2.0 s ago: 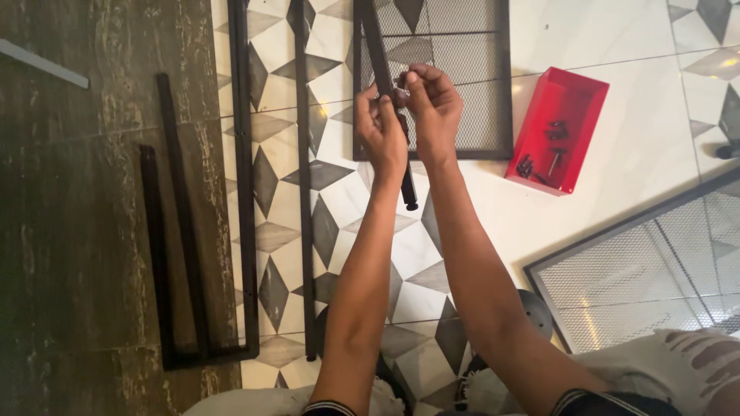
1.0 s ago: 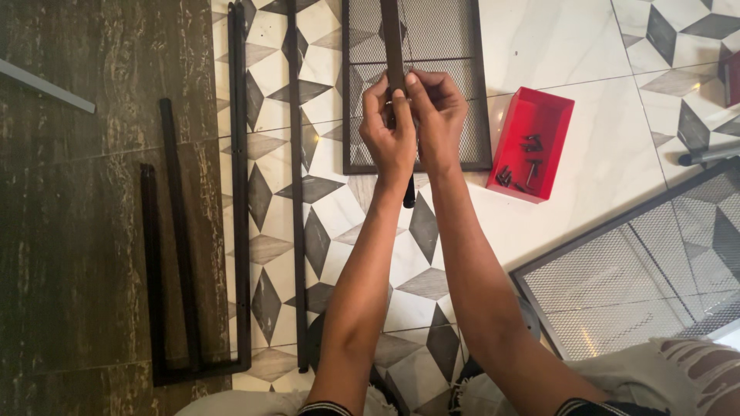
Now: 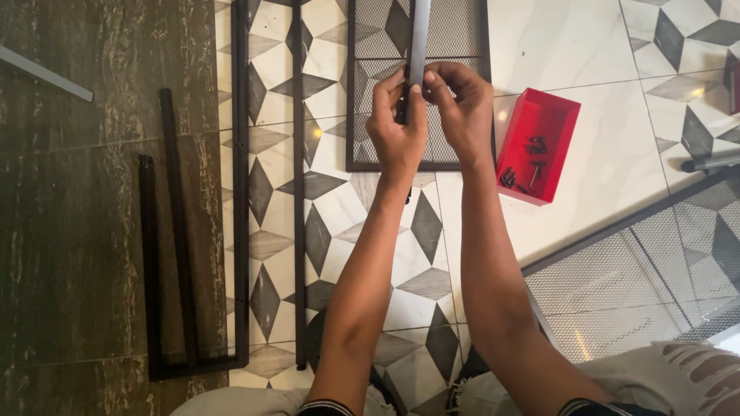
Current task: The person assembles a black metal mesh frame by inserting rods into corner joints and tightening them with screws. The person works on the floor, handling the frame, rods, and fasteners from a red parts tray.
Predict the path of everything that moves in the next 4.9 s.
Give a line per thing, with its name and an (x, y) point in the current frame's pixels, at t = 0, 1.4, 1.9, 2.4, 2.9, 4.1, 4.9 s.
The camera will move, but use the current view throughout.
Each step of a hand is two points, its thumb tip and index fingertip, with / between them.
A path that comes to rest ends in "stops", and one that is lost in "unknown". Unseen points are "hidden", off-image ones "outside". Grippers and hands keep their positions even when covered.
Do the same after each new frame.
black metal leg rod: (416, 72) (419, 79) (460, 77) (486, 101) (478, 113) (503, 95) (516, 95)
black-framed mesh shelf: (434, 53) (434, 53) (434, 53) (434, 53) (433, 54) (448, 24) (464, 29)
small black screw: (425, 88) (428, 104) (445, 125) (458, 142) hidden hidden hidden
left hand: (415, 89)/(406, 71) (412, 104)/(397, 82) (430, 133)/(426, 110) (380, 132)/(362, 126) (386, 150)/(352, 147) (421, 107)/(422, 104) (437, 94)/(441, 95)
right hand: (428, 76)/(427, 73) (433, 91)/(418, 84) (487, 62)/(446, 86) (506, 93)/(475, 120) (489, 120)/(463, 147) (512, 108)/(479, 129) (533, 104)/(490, 119)

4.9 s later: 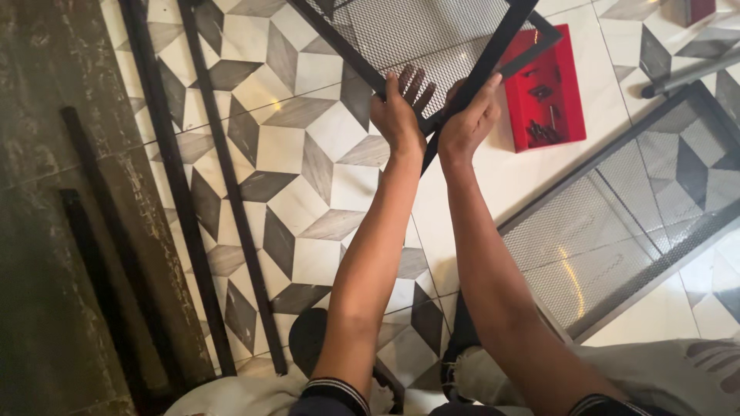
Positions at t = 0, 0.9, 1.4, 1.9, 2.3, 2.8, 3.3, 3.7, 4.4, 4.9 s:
black metal leg rod: (481, 72) (483, 72) (494, 74) (504, 72) (514, 70) (521, 68) (533, 70) (526, 73) (546, 55) (536, 47)
black-framed mesh shelf: (416, 21) (425, 20) (430, 19) (425, 10) (380, 6) (367, 7) outside outside outside outside
small black screw: hidden hidden (454, 119) (462, 118) (472, 117) (482, 110) (493, 108) (493, 109) hidden hidden
left hand: (390, 75)/(395, 73) (391, 60)/(404, 60) (397, 43)/(403, 53) (411, 56)/(411, 39) (413, 62)/(409, 47) (416, 60)/(411, 47) (422, 59)/(421, 51) (432, 65)/(436, 55) (463, 75)/(474, 71) (456, 73)/(472, 87)
right hand: (501, 81)/(455, 101) (507, 73)/(463, 93) (514, 81)/(472, 96) (521, 80)/(479, 96) (537, 74)/(489, 95) (550, 69)/(501, 86) (563, 69)/(511, 89) (557, 60)/(512, 83) (571, 58)/(521, 79) (557, 50)/(509, 69)

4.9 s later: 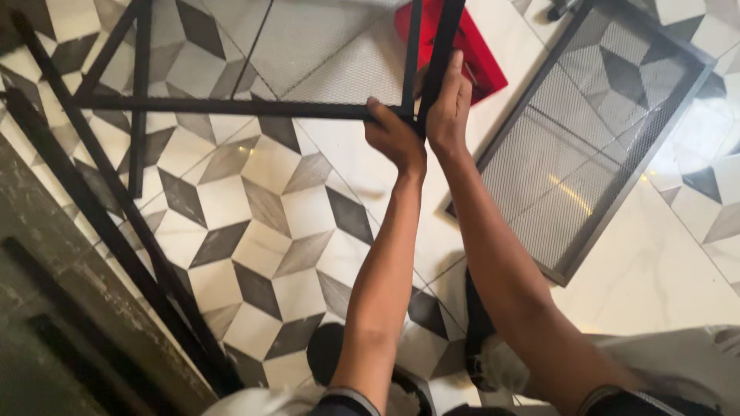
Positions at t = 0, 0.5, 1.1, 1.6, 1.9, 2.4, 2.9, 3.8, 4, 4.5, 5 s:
black metal leg rod: (439, 60) (431, 62) (426, 61) (408, 61) (417, 62) stops
black-framed mesh shelf: (266, 29) (259, 38) (254, 39) (247, 44) (247, 44) (246, 43) (246, 46) (244, 48) (242, 51) (236, 54) (234, 54)
left hand: (371, 101)/(393, 106) (364, 96)/(384, 97) (361, 92)/(383, 93) (357, 98)/(379, 99) (357, 94)/(377, 94) (355, 91)/(383, 94) (354, 89)/(380, 88) (364, 82)/(382, 84) (363, 85)/(384, 88) (359, 88)/(386, 94) (358, 88)/(383, 94)
right hand: (462, 59)/(421, 88) (454, 67)/(419, 73) (426, 114)/(429, 105) (421, 111)/(423, 104) (424, 112)/(420, 92) (425, 112)/(413, 95) (428, 113)/(416, 93) (431, 110)/(415, 91) (430, 111)/(413, 94) (426, 115)/(428, 105) (425, 109)/(425, 105)

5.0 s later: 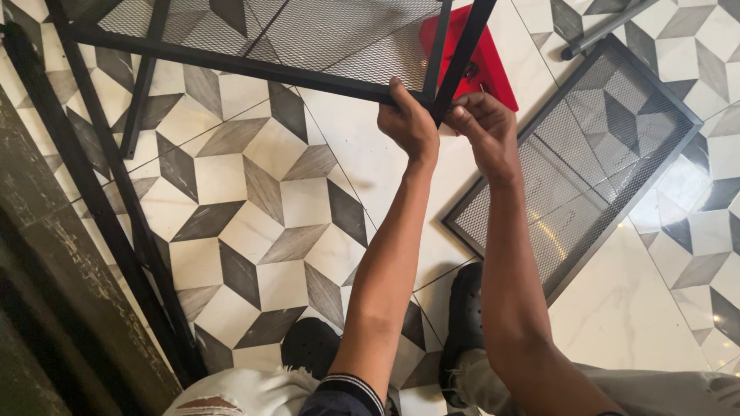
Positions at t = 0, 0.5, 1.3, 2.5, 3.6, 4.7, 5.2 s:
black metal leg rod: (460, 60) (459, 61) (468, 63) (477, 64) (473, 62) (451, 59) (452, 59)

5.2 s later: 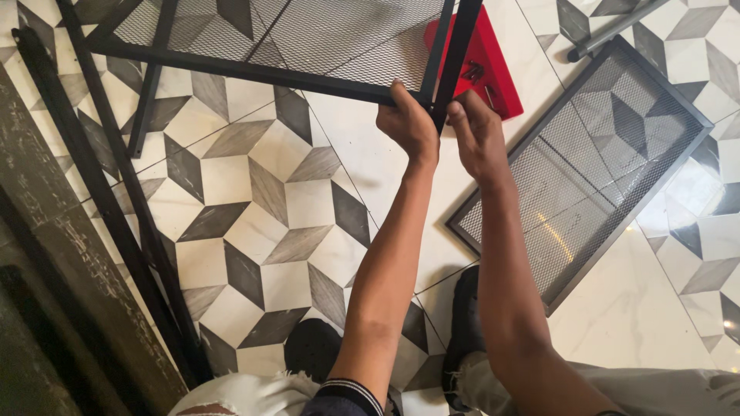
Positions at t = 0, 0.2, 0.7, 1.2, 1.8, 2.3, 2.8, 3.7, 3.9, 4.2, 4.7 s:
right hand: (452, 103)/(453, 116) (456, 101)/(456, 120) (459, 107)/(459, 128) (459, 108)/(457, 128) (464, 100)/(458, 133) (461, 108)/(458, 128) (464, 97)/(458, 129) (460, 106)/(456, 127) (462, 105)/(457, 123) stops

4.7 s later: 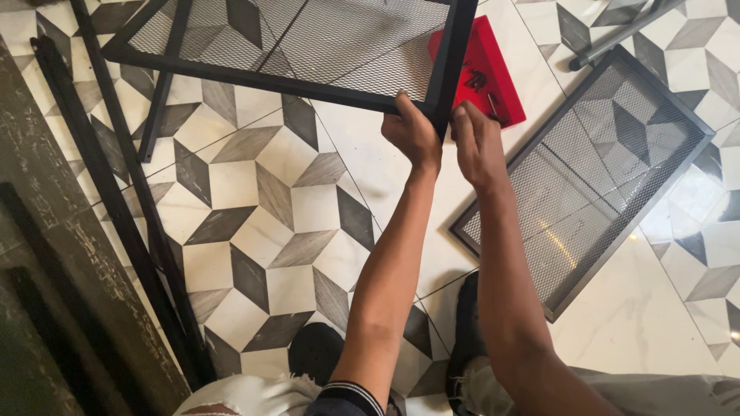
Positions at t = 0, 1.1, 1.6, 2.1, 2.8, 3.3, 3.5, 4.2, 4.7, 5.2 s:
black metal leg rod: (453, 65) (454, 65) (453, 64) (450, 64) (451, 64) (447, 62) (448, 63) (448, 62) (444, 65) (399, 75)
black-framed mesh shelf: (289, 29) (291, 33) (292, 32) (289, 31) (292, 31) (288, 29) (289, 29) (291, 25) (287, 41) (322, 44)
left hand: (401, 91)/(420, 103) (401, 92)/(420, 104) (400, 93)/(419, 103) (400, 91)/(417, 102) (398, 88)/(419, 103) (396, 87)/(417, 107) (396, 89)/(417, 103) (393, 100)/(408, 107) (375, 131)/(389, 141) (341, 142)/(357, 160)
right hand: (460, 110)/(456, 123) (458, 112)/(457, 115) (459, 112)/(458, 121) (456, 116)/(456, 121) (454, 114)/(455, 123) (453, 111)/(454, 120) (457, 105)/(454, 125) (463, 79)/(445, 78) (421, 82)/(419, 64) (411, 106)/(424, 85)

